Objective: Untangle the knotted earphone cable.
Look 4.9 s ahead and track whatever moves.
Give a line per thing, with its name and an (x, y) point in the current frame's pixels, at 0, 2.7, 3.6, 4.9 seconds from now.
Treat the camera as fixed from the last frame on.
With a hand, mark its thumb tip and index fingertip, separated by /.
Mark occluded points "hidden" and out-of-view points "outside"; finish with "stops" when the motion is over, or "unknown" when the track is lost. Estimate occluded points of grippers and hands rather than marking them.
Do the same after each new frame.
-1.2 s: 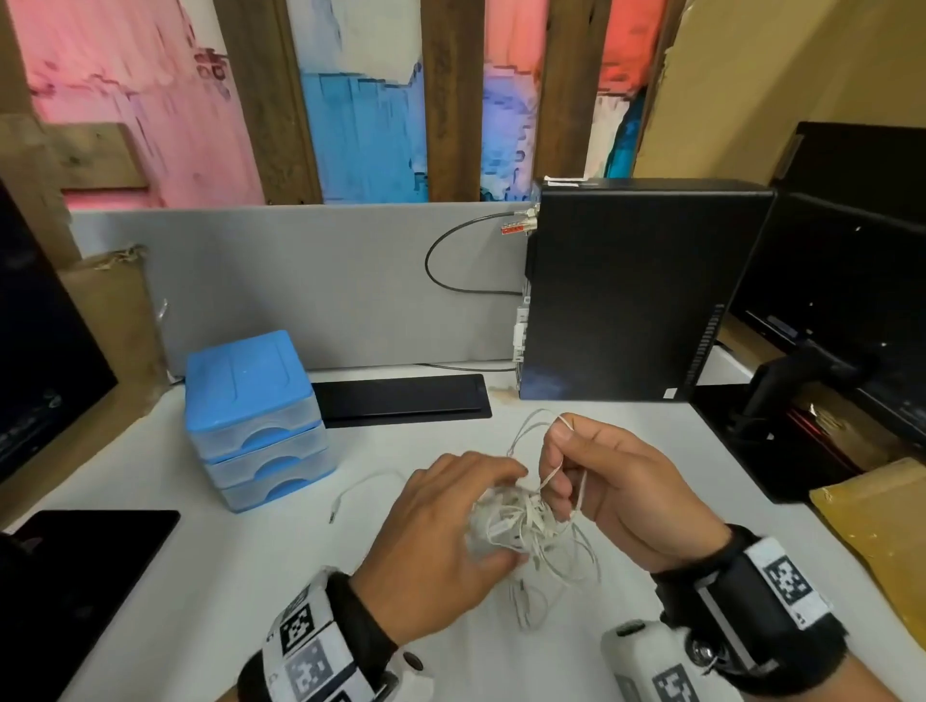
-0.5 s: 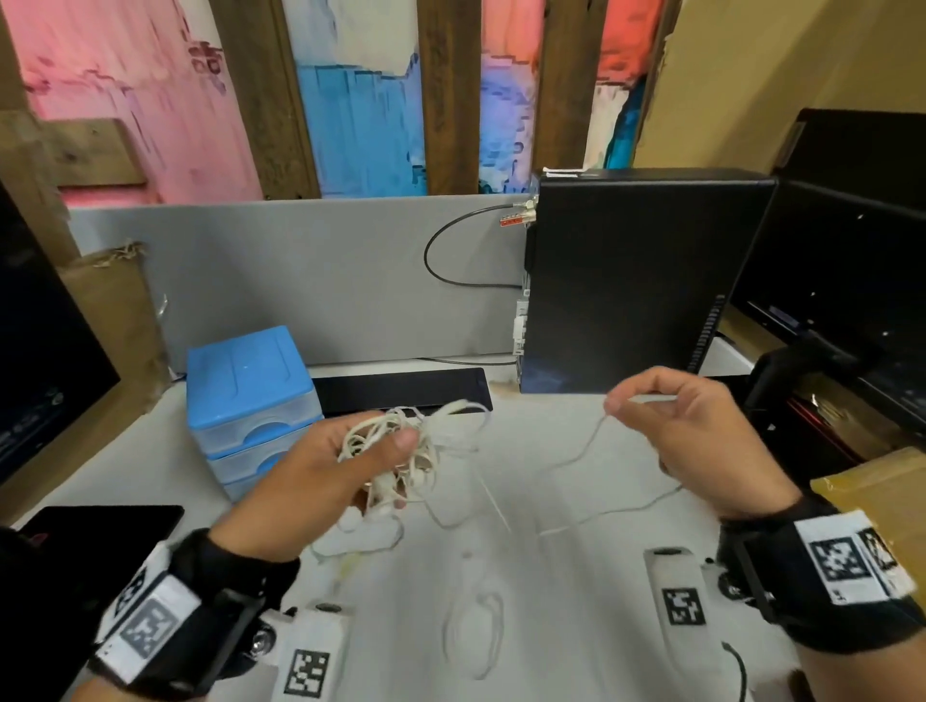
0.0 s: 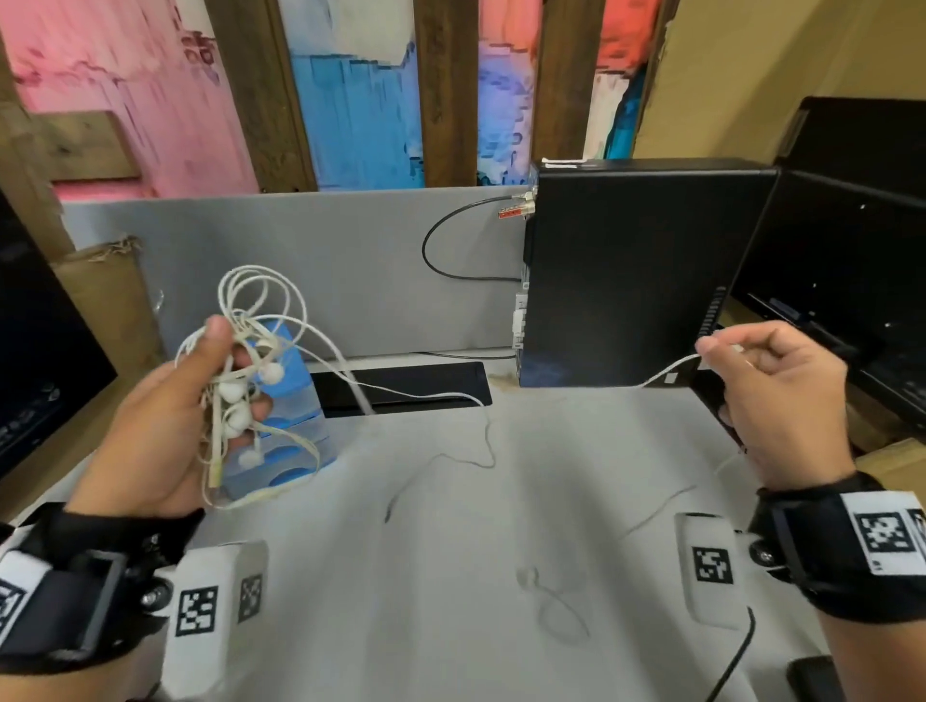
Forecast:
tangled white earphones: (243, 379) (255, 201) (440, 463) (465, 428)
left hand: (212, 314)/(260, 347) (203, 103)/(280, 168) (418, 394)/(488, 418) (407, 409)/(478, 392)
right hand: (710, 334)/(710, 339) (536, 381)/(526, 391) (549, 420)/(531, 428) (518, 452)/(528, 436)

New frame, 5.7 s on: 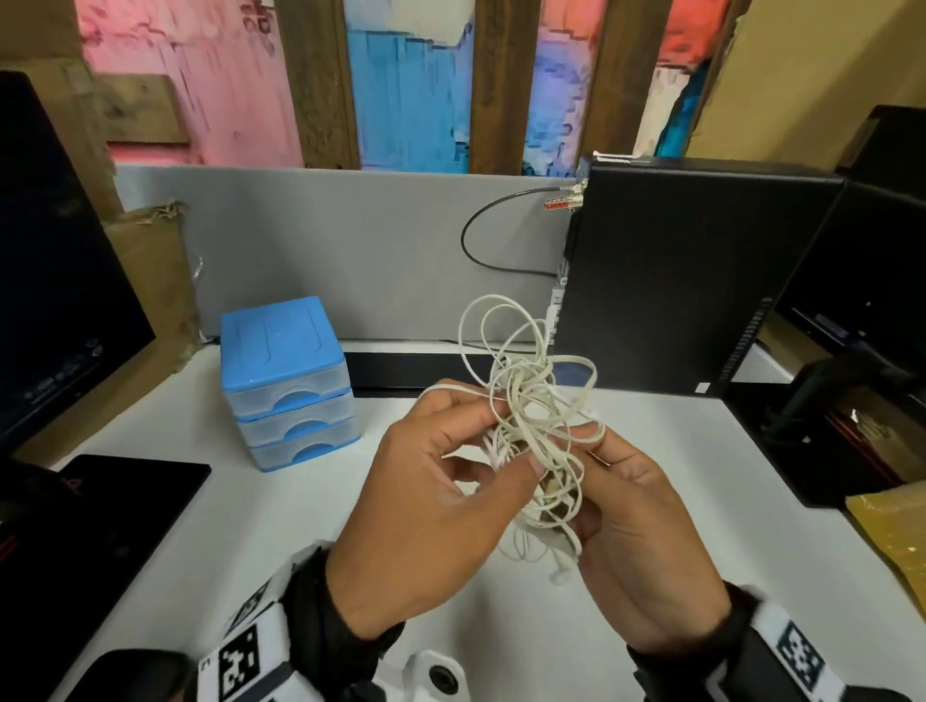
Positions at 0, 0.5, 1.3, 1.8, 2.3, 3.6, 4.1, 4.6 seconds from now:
tangled white earphones: (535, 427) (526, 428) (548, 426) (527, 452) (511, 497) (507, 538) (501, 542) (522, 524)
left hand: (548, 461)/(560, 410) (542, 474)/(562, 423) (526, 453)/(523, 436) (503, 415)/(507, 429) (507, 422)/(517, 440) (509, 452)/(533, 437) (508, 447)/(523, 454) (521, 470)/(527, 434)
right hand: (548, 465)/(523, 442) (567, 452)/(516, 438) (549, 440)/(531, 424) (528, 459)/(552, 403) (539, 455)/(553, 419) (561, 460)/(538, 449) (539, 474)/(519, 465) (531, 475)/(521, 475)

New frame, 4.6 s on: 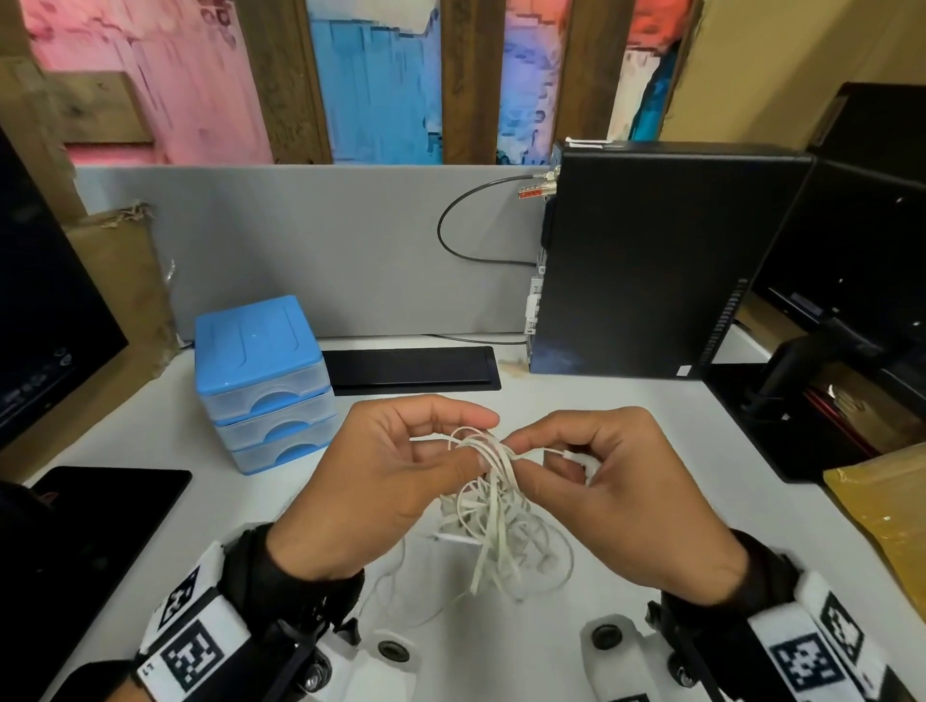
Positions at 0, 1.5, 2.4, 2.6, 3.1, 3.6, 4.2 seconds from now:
tangled white earphones: (495, 514) (482, 509) (493, 528) (502, 520) (510, 529) (501, 515) (505, 512)
left hand: (492, 460)/(498, 424) (486, 433)/(490, 429) (490, 449)/(509, 447) (486, 451)/(506, 457) (494, 461)/(510, 470) (485, 436)/(495, 444) (484, 429)/(494, 434)
right hand: (503, 465)/(493, 465) (509, 462)/(511, 463) (525, 449)/(528, 454) (548, 436)/(546, 438) (522, 440)/(511, 449) (574, 397)/(578, 377) (498, 467)/(520, 492)

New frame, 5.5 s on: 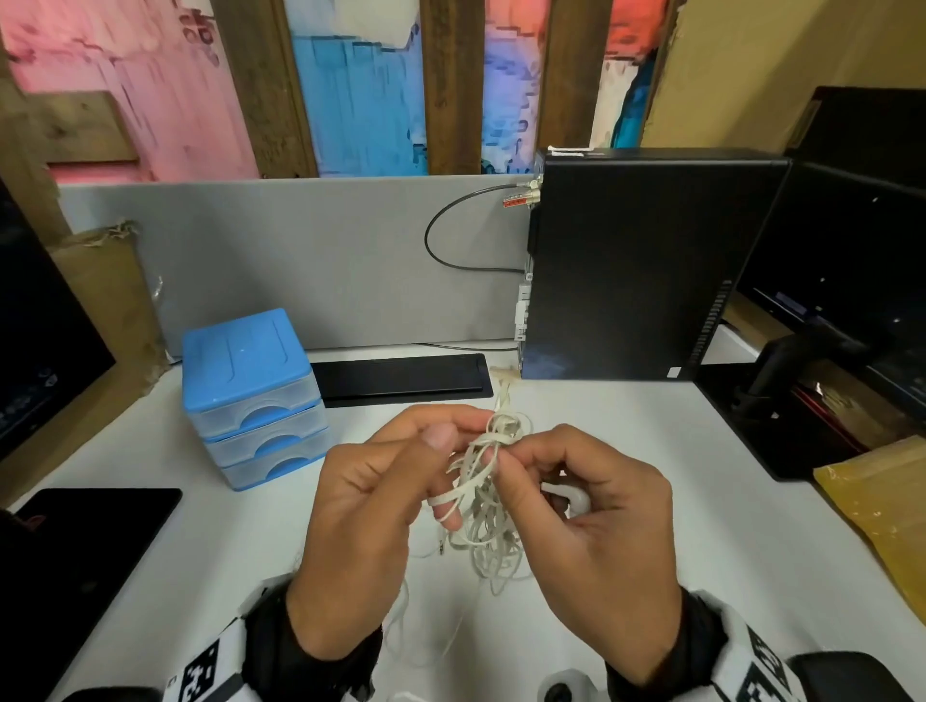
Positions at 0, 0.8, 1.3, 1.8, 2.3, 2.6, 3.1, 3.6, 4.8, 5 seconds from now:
tangled white earphones: (486, 495) (488, 496) (486, 516) (477, 530) (508, 549) (453, 524) (471, 553) (461, 546) (485, 540) (486, 548)
left hand: (442, 445)/(463, 530) (483, 463)/(491, 453) (479, 464)/(485, 467) (467, 468)/(495, 467) (518, 495)/(499, 504) (459, 440)/(449, 442) (473, 504)/(491, 506) (494, 470)/(498, 463) (502, 501)/(481, 498) (511, 511)/(478, 500)
right hand: (495, 460)/(503, 488) (519, 439)/(498, 436) (514, 448)/(507, 444) (522, 483)/(525, 482) (536, 416)/(537, 429) (506, 460)/(508, 480) (534, 444)/(538, 389) (510, 477)/(523, 491) (507, 475)/(499, 481) (499, 477)/(490, 487)

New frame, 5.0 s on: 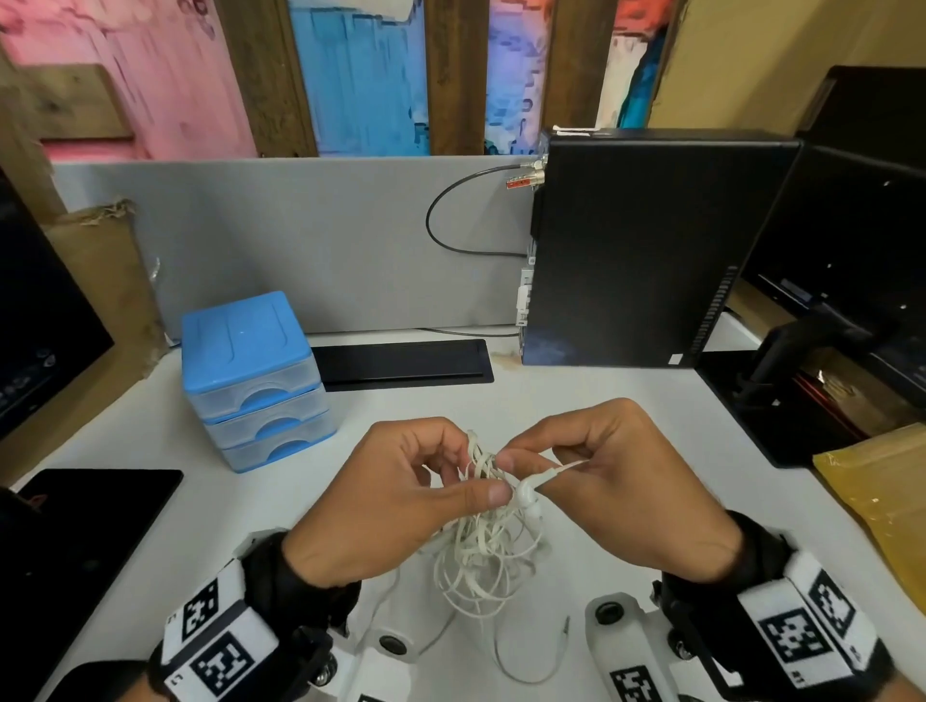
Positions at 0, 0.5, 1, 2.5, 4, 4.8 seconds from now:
tangled white earphones: (486, 528) (463, 506) (472, 522) (462, 503) (461, 481) (444, 485)
left hand: (512, 492)/(478, 481) (465, 447)/(477, 462) (421, 381)/(428, 398) (452, 462)/(446, 464) (469, 448)/(480, 426) (421, 406)/(424, 413)
right hand: (500, 458)/(491, 468) (523, 524)/(492, 432) (470, 467)/(472, 481) (533, 429)/(533, 445) (512, 442)/(521, 483) (591, 391)/(612, 404)

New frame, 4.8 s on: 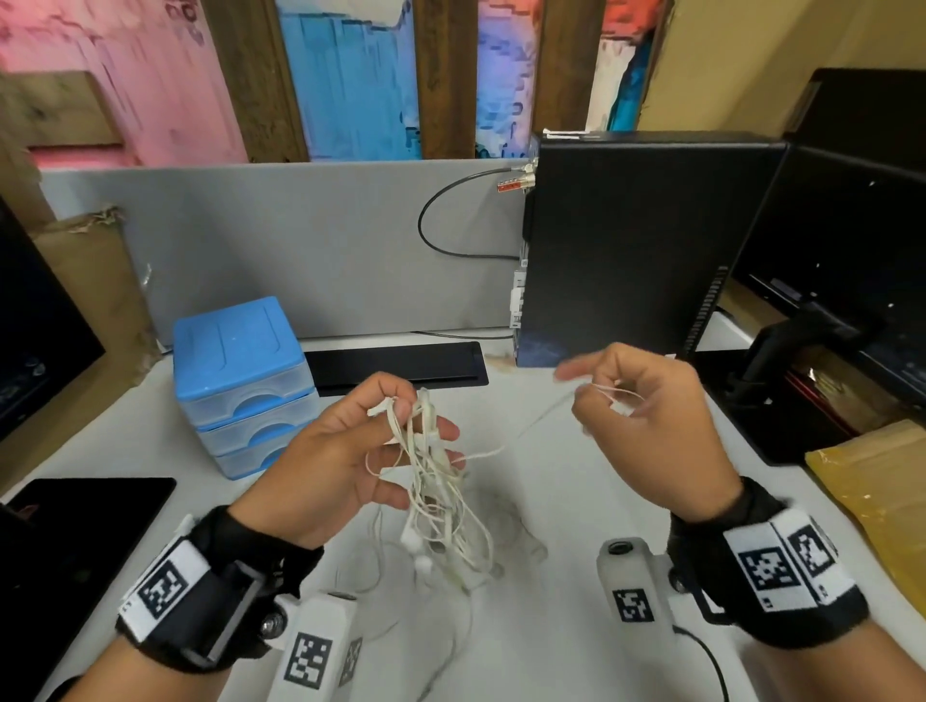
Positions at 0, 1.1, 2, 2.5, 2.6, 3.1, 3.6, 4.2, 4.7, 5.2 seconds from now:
tangled white earphones: (437, 489) (454, 503) (462, 480) (457, 474) (458, 475) (452, 473) (524, 438) (521, 462) (513, 472) (508, 479)
left hand: (412, 411)/(416, 418) (409, 447)/(473, 450) (461, 474)/(470, 434) (475, 481)/(462, 418) (472, 483)/(465, 418) (480, 478)/(473, 411) (437, 446)/(465, 395) (469, 445)/(492, 431) (468, 456)/(474, 444) (489, 475)/(495, 473)
right hand: (583, 393)/(603, 406) (481, 444)/(490, 467) (537, 405)/(536, 420) (488, 449)/(475, 448) (485, 446)/(471, 442) (483, 464)/(474, 465) (523, 421)/(512, 410) (534, 430)/(489, 410) (523, 440)/(512, 429) (517, 460)/(515, 446)

